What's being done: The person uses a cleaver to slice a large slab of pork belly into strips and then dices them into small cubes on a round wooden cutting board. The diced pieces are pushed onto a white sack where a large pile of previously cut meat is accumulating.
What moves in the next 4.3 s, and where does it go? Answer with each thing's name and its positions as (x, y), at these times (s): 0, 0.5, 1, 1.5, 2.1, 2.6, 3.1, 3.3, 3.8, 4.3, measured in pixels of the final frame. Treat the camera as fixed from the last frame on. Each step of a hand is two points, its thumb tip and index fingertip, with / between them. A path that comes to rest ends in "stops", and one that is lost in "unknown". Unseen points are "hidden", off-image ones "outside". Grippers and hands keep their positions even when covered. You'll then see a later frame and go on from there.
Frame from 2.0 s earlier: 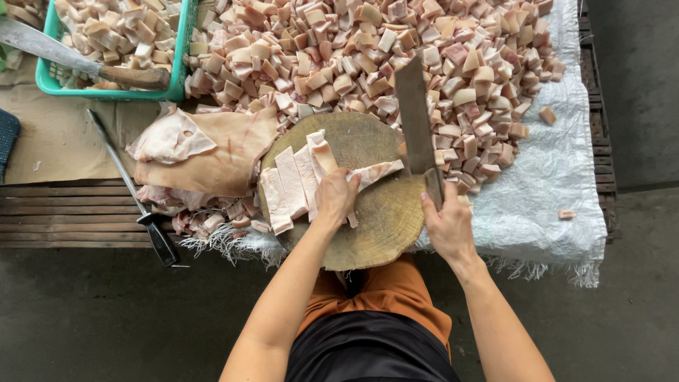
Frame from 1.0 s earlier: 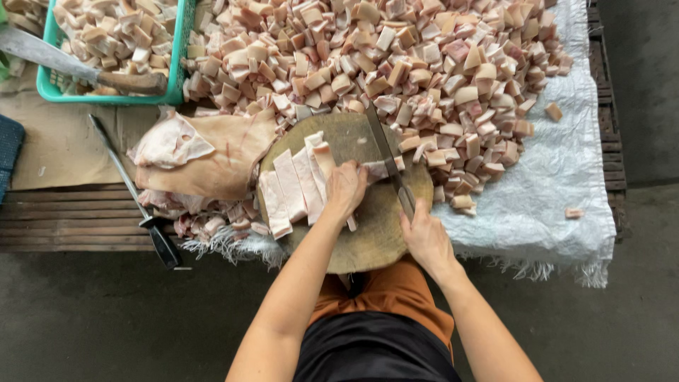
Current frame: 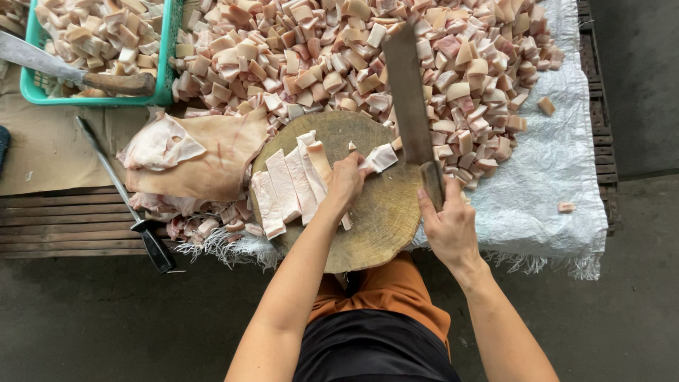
steel cleaver: (410, 109) (394, 150) (381, 151) (396, 114) (386, 187) (437, 101) (414, 163) (417, 162) (430, 166) (412, 126)
pork strip with tan skin: (320, 166) (320, 166) (320, 166) (320, 166) (320, 166) (320, 166) (337, 188) (348, 179) (376, 171) (370, 177)
left hand: (369, 169)/(362, 164) (359, 166)/(361, 158) (366, 169)/(361, 165) (362, 168)/(361, 167) (322, 138)/(323, 115) (373, 107)/(374, 81) (325, 144)/(319, 137) (346, 146)/(346, 146) (340, 174)/(342, 169) (338, 184)/(335, 182)
right hand: (422, 193)/(430, 190) (410, 208)/(418, 206) (397, 208)/(408, 203) (406, 202)/(413, 195) (421, 241)/(427, 225) (448, 168)/(457, 162) (426, 224)/(437, 217) (430, 221)/(441, 216) (428, 224)/(436, 217) (417, 206)/(426, 194)

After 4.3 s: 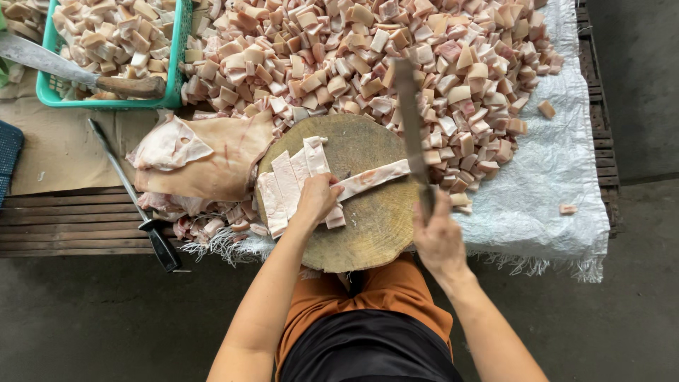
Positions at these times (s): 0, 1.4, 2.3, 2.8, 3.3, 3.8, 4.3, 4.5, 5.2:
steel cleaver: (412, 129) (381, 155) (401, 140) (386, 155) (369, 162) (427, 130) (435, 165) (427, 163) (424, 157)
pale pork strip: (316, 159) (316, 159) (316, 159) (316, 159) (316, 159) (316, 159) (316, 159) (316, 159) (372, 184)
left hand: (340, 187)/(337, 185) (349, 172)/(347, 171) (362, 169)/(362, 162) (360, 173)/(354, 170) (361, 171)/(355, 168) (390, 185)/(364, 154) (423, 84)/(414, 45) (354, 97)/(349, 80) (378, 159)/(375, 157)
right hand: (417, 207)/(427, 196) (397, 210)/(413, 201) (416, 202)/(423, 195) (403, 210)/(415, 204) (390, 215)/(399, 208) (426, 203)/(431, 200) (425, 226)/(434, 225) (426, 225)/(435, 221) (426, 216)/(436, 214)

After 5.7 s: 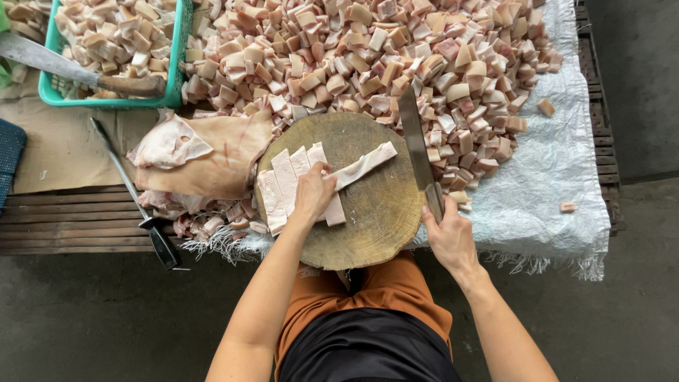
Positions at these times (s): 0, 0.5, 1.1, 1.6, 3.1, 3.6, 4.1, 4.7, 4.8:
steel cleaver: (417, 146) (386, 153) (385, 156) (386, 137) (383, 158) (383, 191) (436, 128) (416, 163) (411, 163)
pale pork strip: (327, 187) (327, 187) (327, 187) (327, 187) (327, 187) (327, 187) (327, 188) (363, 171) (360, 173)
left hand: (333, 176)/(327, 167) (329, 174)/(327, 169) (339, 174)/(339, 169) (354, 172)/(352, 168) (358, 173)/(357, 167) (311, 156)/(304, 134) (324, 164)/(318, 153) (335, 173)/(327, 169) (332, 180)/(322, 179)
right hand: (423, 205)/(433, 197) (401, 202)/(415, 190) (400, 210)/(414, 201) (401, 204)/(410, 199) (402, 210)/(407, 208) (425, 234)/(430, 225) (442, 198)/(450, 191) (424, 222)/(432, 214) (422, 216)/(431, 206)

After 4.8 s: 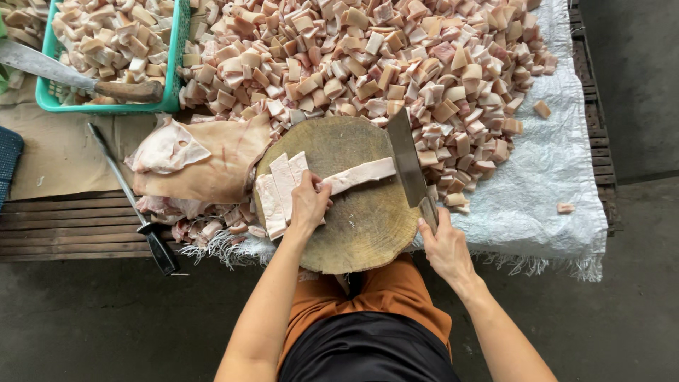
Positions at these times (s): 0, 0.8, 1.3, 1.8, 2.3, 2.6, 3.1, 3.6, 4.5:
steel cleaver: (408, 164) (406, 114) (393, 139) (383, 161) (374, 168) (393, 114) (377, 145) (371, 166) (429, 124)
pale pork strip: (359, 175) (341, 176) (337, 179) (338, 184) (341, 185) (347, 180) (348, 183) (346, 186) hidden
pale pork strip: (299, 170) (299, 170) (299, 170) (299, 170) (299, 170) (299, 170) (299, 170) (299, 170) (320, 194)
left hand: (330, 182)/(321, 182) (333, 183)/(329, 178) (335, 183)/(331, 178) (339, 181)/(336, 176) (345, 181)/(343, 176) (350, 181)/(348, 177) (351, 180)/(352, 177) (350, 177)/(349, 175) (340, 181)/(335, 183)
right hand: (421, 217)/(429, 207) (418, 195)/(427, 187) (413, 205)/(420, 196) (407, 212)/(416, 208) (397, 218)/(407, 212) (404, 204)/(413, 198) (399, 216)/(407, 208) (392, 216)/(401, 216) (432, 194)/(440, 191)

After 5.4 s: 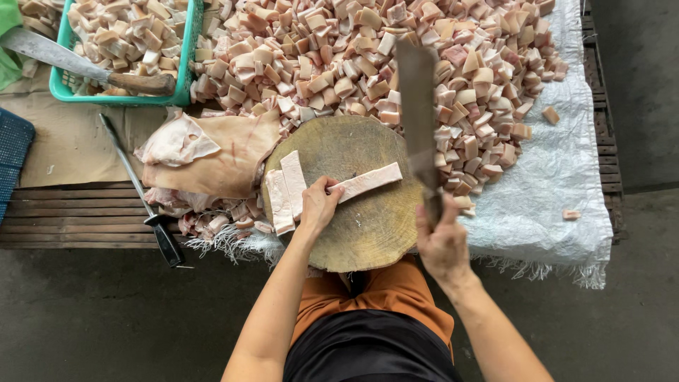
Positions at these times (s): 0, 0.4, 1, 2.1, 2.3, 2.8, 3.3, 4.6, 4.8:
steel cleaver: (419, 122) (399, 138) (393, 142) (387, 163) (400, 133) (389, 162) (393, 173) (410, 162) (399, 161)
pale pork strip: (294, 183) (294, 183) (294, 183) (294, 183) (294, 183) (294, 183) (294, 183) (371, 183) (363, 187)
left hand: (341, 186)/(335, 184) (341, 181)/(337, 180) (347, 180)/(341, 177) (360, 174)/(358, 171) (362, 176)/(364, 171) (363, 174)/(361, 173) (328, 137)/(326, 119) (347, 178)/(340, 168) (337, 187)/(329, 182)
right hand: (420, 210)/(428, 200) (421, 206)/(428, 199) (413, 210)/(420, 203) (406, 223)/(415, 222) (416, 208)/(425, 202) (408, 213)/(415, 215) (435, 212)/(442, 208) (423, 215)/(434, 206) (417, 218)/(426, 207)

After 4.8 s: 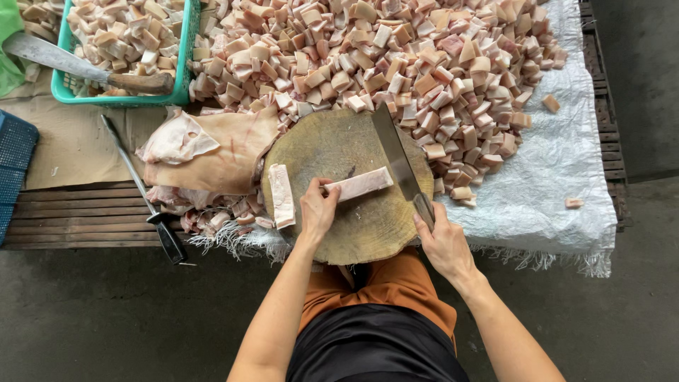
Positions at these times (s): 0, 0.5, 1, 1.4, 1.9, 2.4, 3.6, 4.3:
steel cleaver: (397, 159) (379, 166) (389, 113) (387, 161) (376, 166) (413, 114) (385, 119) (363, 166)
left hand: (337, 186)/(329, 182) (337, 186)/(331, 187) (337, 182)/(335, 179) (334, 182)/(329, 178) (341, 179)/(338, 175) (344, 178)/(341, 176) (344, 175)/(342, 165) (313, 180)/(303, 162)
right hand: (415, 215)/(424, 204) (395, 218)/(410, 206) (415, 198)/(424, 184) (407, 214)/(417, 213) (397, 220)/(409, 209) (410, 207)/(416, 199) (404, 213)/(412, 206) (398, 226)/(404, 213)

